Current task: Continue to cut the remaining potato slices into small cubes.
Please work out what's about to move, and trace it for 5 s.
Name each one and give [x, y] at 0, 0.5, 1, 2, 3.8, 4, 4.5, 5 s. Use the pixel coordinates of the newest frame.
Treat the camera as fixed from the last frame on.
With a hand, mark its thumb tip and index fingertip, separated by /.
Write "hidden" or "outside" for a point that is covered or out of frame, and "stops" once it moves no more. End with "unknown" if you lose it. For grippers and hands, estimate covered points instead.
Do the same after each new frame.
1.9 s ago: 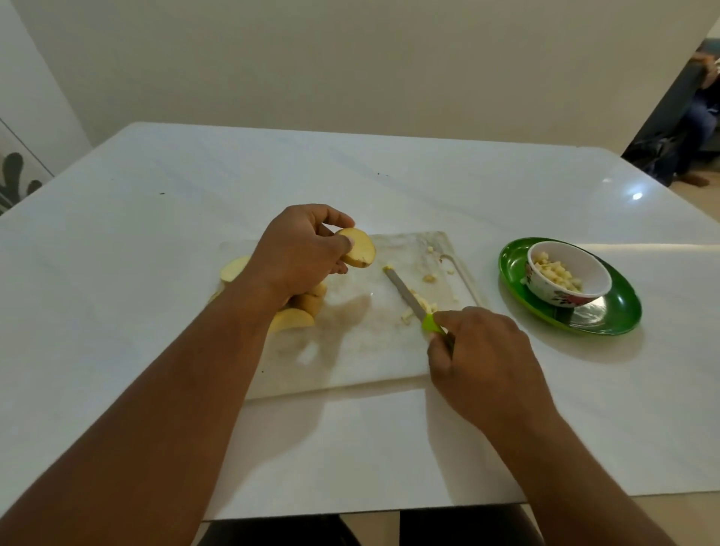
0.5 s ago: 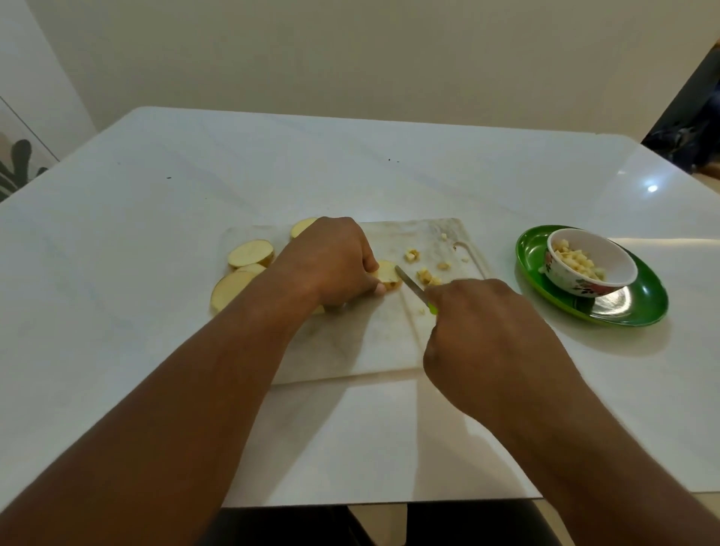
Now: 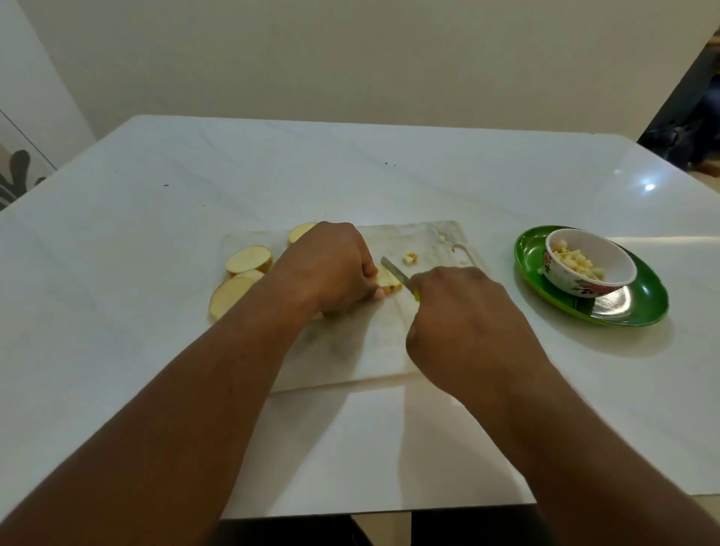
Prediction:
knife with green handle: [412, 289] [412, 276] [423, 292] [407, 323] [401, 304] [371, 284] [378, 301] [429, 269]
left hand: [384, 285]/[370, 278] [383, 284]/[369, 277] [376, 281]/[370, 273] [372, 288]/[363, 248] [362, 282]/[375, 198] [353, 272]/[373, 186] [360, 277]/[378, 188] [360, 278]/[384, 229]
right hand: [424, 303]/[410, 290] [427, 293]/[414, 283] [438, 303]/[420, 288] [415, 331]/[396, 314] [396, 315]/[398, 311] [384, 305]/[372, 301] [389, 338]/[377, 319] [436, 303]/[432, 277]

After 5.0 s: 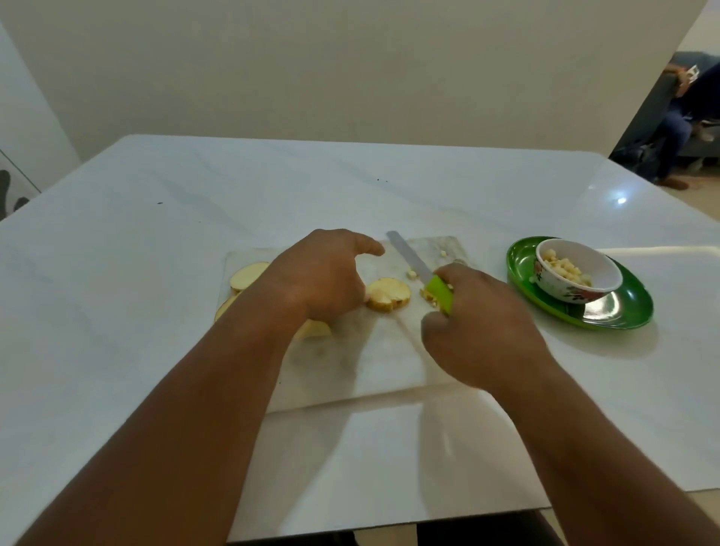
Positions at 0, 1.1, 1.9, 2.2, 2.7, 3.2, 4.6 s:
knife with green handle: [429, 279] [395, 262] [396, 259] [405, 254] [423, 305] [417, 302] [413, 309]
left hand: [359, 291]/[381, 242] [365, 309]/[364, 278] [365, 298]/[350, 272] [361, 293]/[346, 268] [358, 293]/[348, 284] [359, 298]/[349, 286] [396, 311]/[368, 268]
right hand: [437, 312]/[432, 287] [396, 299]/[402, 282] [412, 284]/[409, 281] [411, 257]/[409, 245] [444, 332]/[426, 273] [445, 319]/[421, 271] [431, 340]/[425, 274]

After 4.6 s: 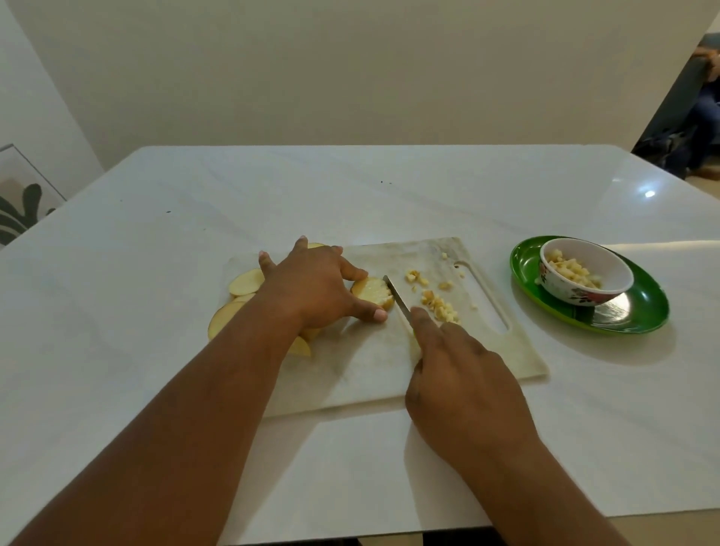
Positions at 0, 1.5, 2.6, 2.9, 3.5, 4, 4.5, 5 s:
knife with green handle: [406, 313] [400, 310] [401, 311] [395, 311] [394, 294] [391, 298] [401, 296] [410, 343]
left hand: [392, 315]/[366, 271] [346, 299]/[362, 261] [358, 304]/[355, 286] [370, 304]/[356, 283] [388, 296]/[361, 283] [386, 290]/[359, 288] [386, 290]/[360, 284] [378, 289]/[364, 282]
right hand: [425, 345]/[419, 278] [415, 362]/[416, 286] [421, 357]/[407, 286] [415, 359]/[403, 287] [411, 316]/[388, 283] [410, 325]/[390, 302] [421, 319]/[395, 283] [415, 365]/[393, 313]

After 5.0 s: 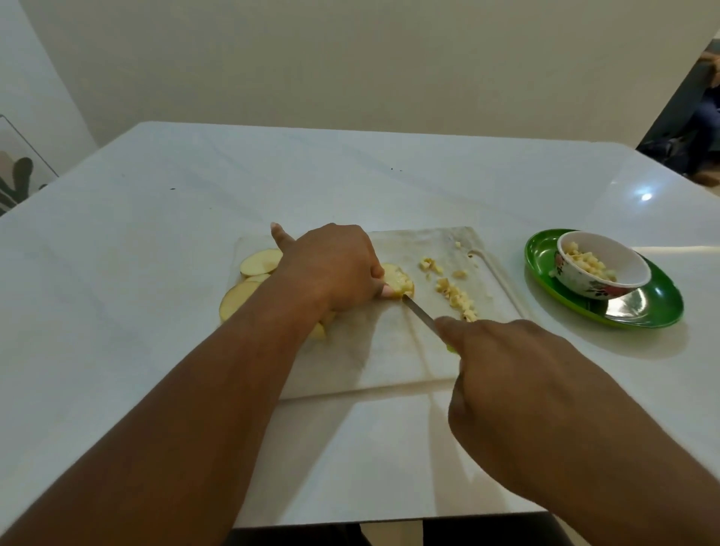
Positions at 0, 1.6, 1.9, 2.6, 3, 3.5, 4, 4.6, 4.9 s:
knife with green handle: [434, 328] [409, 310] [425, 307] [394, 299] [384, 280] [406, 320] [383, 291] [417, 327] [426, 311]
left hand: [393, 275]/[378, 268] [380, 282]/[368, 203] [377, 280]/[373, 204] [368, 273]/[368, 194] [366, 270]/[366, 189] [368, 272]/[369, 193] [364, 266]/[368, 196] [370, 271]/[379, 211] [410, 284]/[405, 216]
right hand: [439, 350]/[416, 297] [425, 336]/[423, 316] [434, 318]/[414, 286] [412, 325]/[382, 288] [407, 307]/[385, 284] [419, 347]/[397, 280] [407, 326]/[383, 300] [432, 350]/[412, 274] [438, 329]/[416, 256]

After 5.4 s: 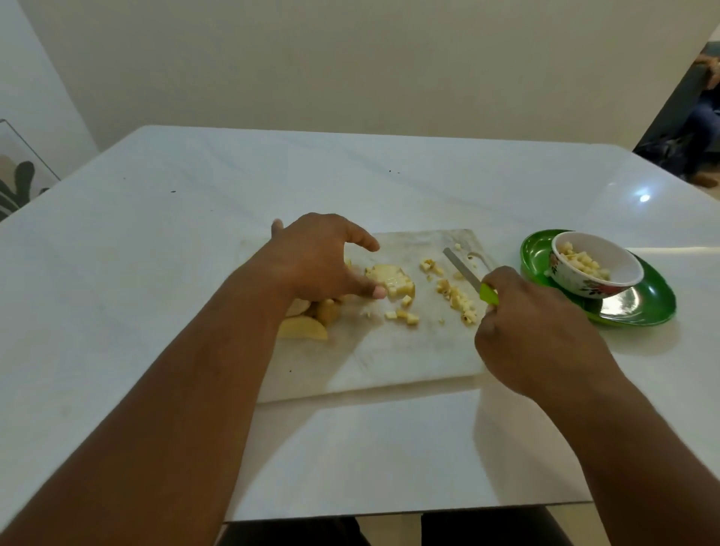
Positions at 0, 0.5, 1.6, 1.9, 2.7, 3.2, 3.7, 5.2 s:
knife with green handle: [477, 284] [458, 300] [420, 311] [400, 314] [406, 327] [416, 301] [406, 299] [397, 276]
thick potato slice: [390, 280] [391, 279] [396, 276] [407, 267] stops
round potato slice: hidden hidden hidden [323, 240] [326, 239] [324, 231] [349, 223] [347, 230]
small brown potato end piece: hidden hidden [337, 292] [337, 292] [370, 278] [373, 265] [353, 275] [353, 275]
diced potato bits: [457, 299] [440, 298] [427, 295] stops
left hand: [390, 290]/[378, 241] [397, 307]/[384, 261] [352, 241]/[357, 243] [309, 215]/[318, 214] [334, 235]/[318, 233] [323, 217]/[318, 205] [346, 210]/[344, 194] [331, 215]/[339, 197]
right hand: [497, 310]/[486, 282] [478, 334]/[464, 290] [448, 337]/[422, 283] [420, 344]/[399, 294] [427, 365]/[406, 310] [435, 328]/[419, 276] [424, 324]/[406, 273] [417, 314]/[405, 271]

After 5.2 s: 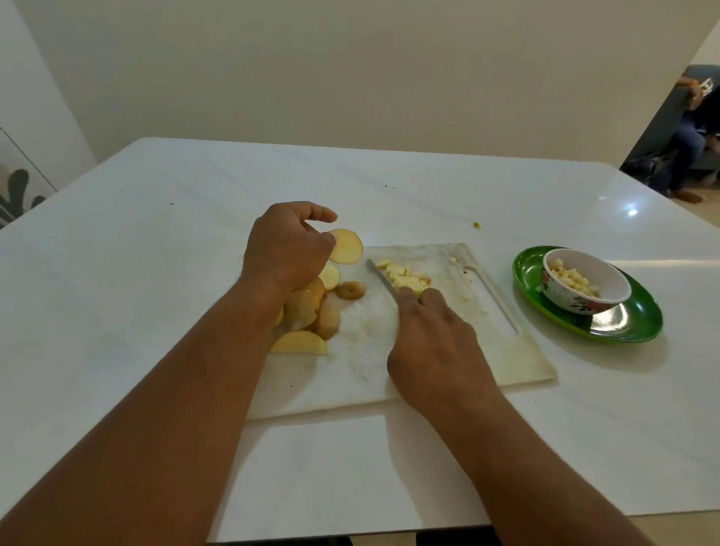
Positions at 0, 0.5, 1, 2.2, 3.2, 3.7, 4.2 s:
knife with green handle: [393, 292] [362, 325] [442, 320] [423, 308] [427, 327] [409, 308] [438, 325]
round potato slice: [344, 247] [342, 250] [367, 283] [387, 299] [396, 300] stops
small brown potato end piece: [350, 290] [335, 295] hidden hidden hidden hidden hidden
left hand: [328, 232]/[336, 213] [327, 235]/[334, 217] [356, 265]/[360, 264] [390, 301]/[365, 286] [395, 299]/[381, 284] [389, 304]/[376, 298] [389, 304]/[383, 294]
right hand: [412, 330]/[401, 287] [380, 370]/[367, 308] [461, 353]/[452, 292] [436, 328]/[416, 307] [434, 345]/[414, 299] [421, 333]/[402, 303] [448, 329]/[446, 321]

